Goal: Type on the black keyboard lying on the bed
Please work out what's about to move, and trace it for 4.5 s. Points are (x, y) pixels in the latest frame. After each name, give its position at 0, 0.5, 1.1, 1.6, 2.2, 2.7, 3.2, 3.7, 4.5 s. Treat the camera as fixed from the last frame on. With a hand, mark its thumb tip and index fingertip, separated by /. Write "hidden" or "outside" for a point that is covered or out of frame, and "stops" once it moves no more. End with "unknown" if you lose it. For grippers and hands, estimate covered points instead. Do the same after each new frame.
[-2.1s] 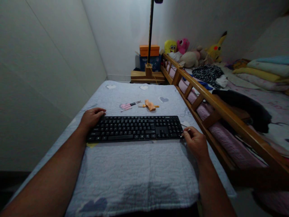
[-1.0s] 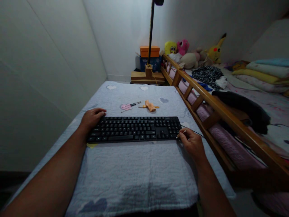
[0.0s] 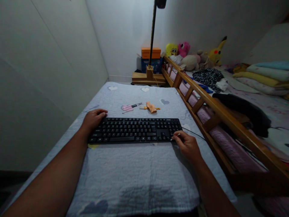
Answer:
cotton swab: (175, 137) (174, 133) (175, 134) (174, 133) (177, 133) (176, 133) (178, 133) (180, 131) (181, 131)
right hand: (175, 136)/(173, 139) (172, 133)/(170, 135) (174, 134)/(172, 136) (174, 132)/(172, 134) (176, 132)/(174, 133) (176, 132)/(174, 133) (178, 131)/(177, 133) stops

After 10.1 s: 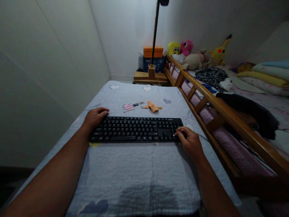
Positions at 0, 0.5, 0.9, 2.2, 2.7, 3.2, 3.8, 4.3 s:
cotton swab: (178, 133) (177, 133) (176, 133) (184, 133) stops
right hand: (178, 132)/(177, 134) (177, 132)/(175, 134) (177, 132)/(175, 134) (183, 131)/(182, 133) stops

